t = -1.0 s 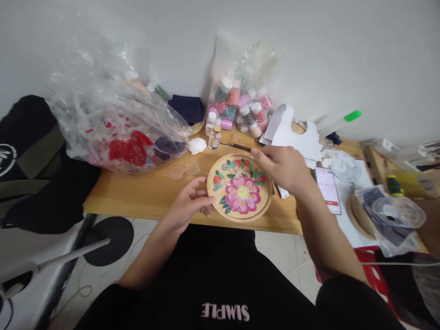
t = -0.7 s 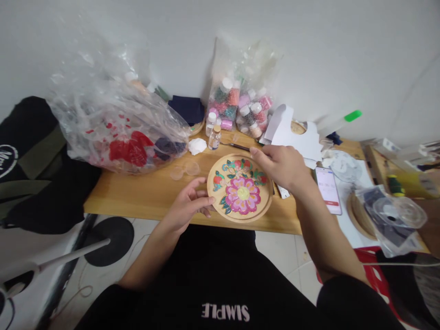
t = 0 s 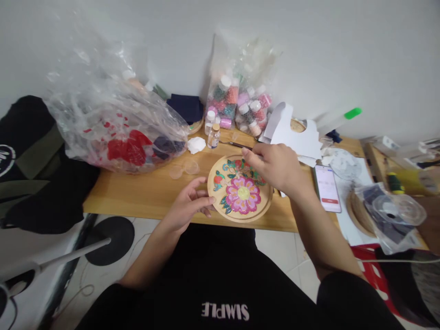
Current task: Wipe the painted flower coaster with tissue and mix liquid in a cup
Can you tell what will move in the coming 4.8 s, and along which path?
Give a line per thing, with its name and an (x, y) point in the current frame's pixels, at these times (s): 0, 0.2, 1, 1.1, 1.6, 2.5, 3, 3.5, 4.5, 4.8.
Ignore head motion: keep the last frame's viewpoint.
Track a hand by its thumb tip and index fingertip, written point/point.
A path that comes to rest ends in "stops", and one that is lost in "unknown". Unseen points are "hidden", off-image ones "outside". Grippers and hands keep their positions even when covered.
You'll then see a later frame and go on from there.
round wooden coaster with painted flower: (240, 188) (240, 188) (240, 189) (240, 189) (241, 189) (239, 189) (238, 187) (237, 187) (226, 181) (228, 184)
small white spray bottle: hidden hidden hidden hidden hidden hidden hidden hidden (310, 181) (295, 175)
left hand: (220, 200)/(212, 184) (220, 201)/(212, 185) (221, 201)/(214, 184) (221, 201)/(214, 185) (220, 201)/(213, 185) (218, 201)/(209, 183) (217, 200)/(208, 183) (216, 200)/(207, 182) (203, 195)/(193, 176) (203, 197)/(195, 177)
right hand: (242, 150)/(256, 166) (241, 150)/(255, 166) (242, 149)/(253, 166) (242, 149)/(252, 165) (247, 145)/(264, 164) (262, 151)/(275, 167) (266, 157)/(279, 174) (270, 162)/(282, 181) (337, 159)/(292, 178) (306, 157)/(280, 162)

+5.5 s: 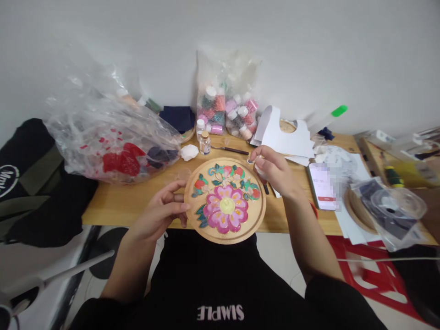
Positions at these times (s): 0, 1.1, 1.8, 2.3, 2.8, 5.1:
round wooden coaster with painted flower: (225, 201) (221, 193) (222, 196) (224, 198) (226, 201) (217, 180)
small white spray bottle: (261, 169) (268, 174) (261, 167) (260, 166) (264, 168) hidden
left hand: (193, 207)/(192, 188) (192, 204)/(189, 184) (194, 208)/(191, 186) (195, 209)/(192, 187) (195, 210)/(193, 188) (196, 196)/(187, 181)
right hand: (251, 160)/(253, 162) (260, 166)/(265, 173) (252, 161)/(261, 167) (251, 158)/(261, 164) (253, 151)/(261, 163) unknown

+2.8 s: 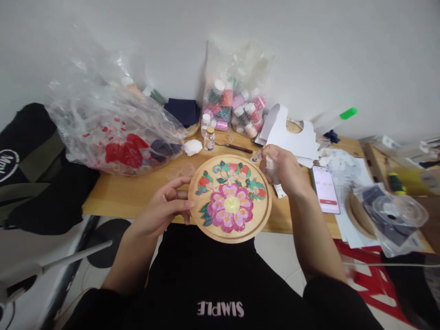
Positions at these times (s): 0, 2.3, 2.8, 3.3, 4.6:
round wooden coaster with painted flower: (230, 199) (222, 176) (223, 177) (225, 179) (214, 190)
small white spray bottle: (271, 167) hidden hidden hidden (252, 201)
left hand: (198, 206)/(197, 183) (200, 191)/(190, 176) (201, 192)/(191, 176) (203, 193)/(194, 178) (198, 201)/(194, 186)

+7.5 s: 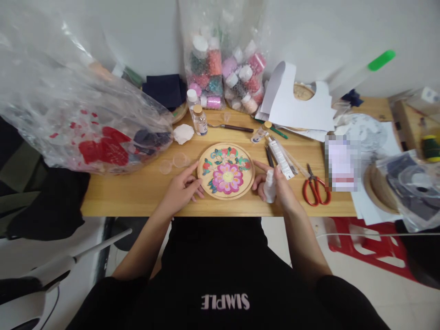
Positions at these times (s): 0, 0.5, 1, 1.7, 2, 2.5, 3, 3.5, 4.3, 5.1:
small white spray bottle: (270, 185) (268, 186) (269, 185) (274, 188) (283, 182) (193, 163) (179, 172) (195, 182) (176, 189) (174, 180)
small clear bottle cap: (226, 117) (226, 117) (226, 117) (226, 117) (226, 117) (226, 117) hidden hidden (230, 101) (199, 127)
left hand: (201, 180)/(197, 161) (202, 181)/(199, 162) (202, 181)/(199, 163) (203, 179)/(199, 163) (206, 180)/(199, 162) (201, 183)/(189, 161) (190, 186)/(187, 170) (190, 194)/(193, 182) (177, 195)/(174, 185) (174, 188)/(173, 180)
right hand: (274, 163)/(249, 162) (272, 164)/(247, 164) (271, 162)/(247, 163) (299, 161)/(252, 164) (319, 152)/(254, 154) (204, 126)/(159, 139) (182, 112)/(148, 147) (183, 111)/(151, 153) (221, 102)/(216, 105) (186, 128)/(184, 120)

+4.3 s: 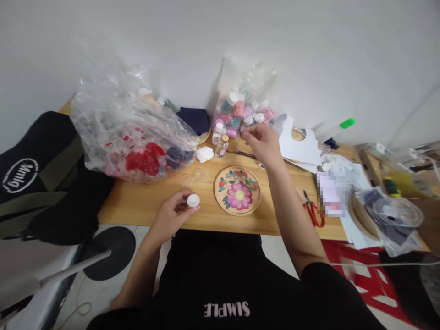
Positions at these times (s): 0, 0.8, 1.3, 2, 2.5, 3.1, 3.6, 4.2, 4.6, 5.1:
small white spray bottle: (192, 202) (192, 193) (177, 188) (177, 192) (178, 192) (179, 190) (246, 134) (249, 137) stops
small clear bottle cap: (244, 134) (220, 150) (192, 179) (189, 182) (190, 182) (186, 182) (258, 120) hidden hidden hidden
crumpled white tissue: (205, 154) (205, 154) (205, 154) (205, 154) (205, 154) (205, 154) (205, 154) (205, 154) (208, 153) (204, 144)
left hand: (199, 207)/(194, 197) (197, 200)/(194, 193) (180, 196)/(175, 187) (175, 198)/(174, 190) (175, 196)/(174, 189) (179, 195)/(175, 189) (184, 193)/(182, 188) (178, 193)/(178, 188) (200, 157)/(204, 159) (199, 151)/(202, 148)
right hand: (243, 135)/(238, 137) (223, 151)/(220, 146) (190, 183)/(181, 170) (190, 183)/(182, 184) (189, 185)/(184, 183) (182, 185)/(180, 183) (252, 123)/(249, 120) (255, 129)/(251, 127) (285, 108)/(251, 119) (279, 130)/(238, 123)

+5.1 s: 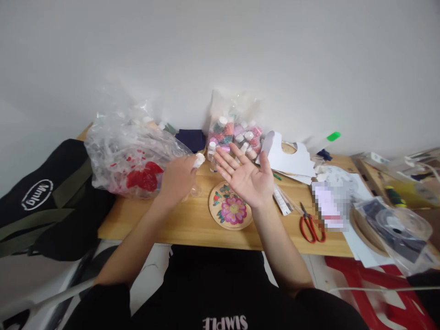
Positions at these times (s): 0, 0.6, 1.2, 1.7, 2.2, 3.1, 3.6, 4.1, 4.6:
crumpled white tissue: (199, 160) (185, 206) (182, 199) (170, 193) (183, 207) (173, 211) (173, 212) (173, 220) (171, 210)
left hand: (193, 167)/(196, 164) (180, 215)/(189, 207) (182, 209)/(189, 199) (166, 198)/(172, 200) (177, 210)/(183, 215) (170, 215)/(174, 217) (174, 214)/(177, 219) (174, 226)/(176, 216) (172, 216)/(173, 219)
right hand: (260, 147)/(225, 142) (212, 170)/(174, 172) (206, 175)/(168, 179) (204, 181)/(170, 184) (198, 183)/(168, 186) (212, 175)/(177, 177) (195, 185)/(165, 189) (169, 208)/(155, 204) (166, 208)/(163, 197)

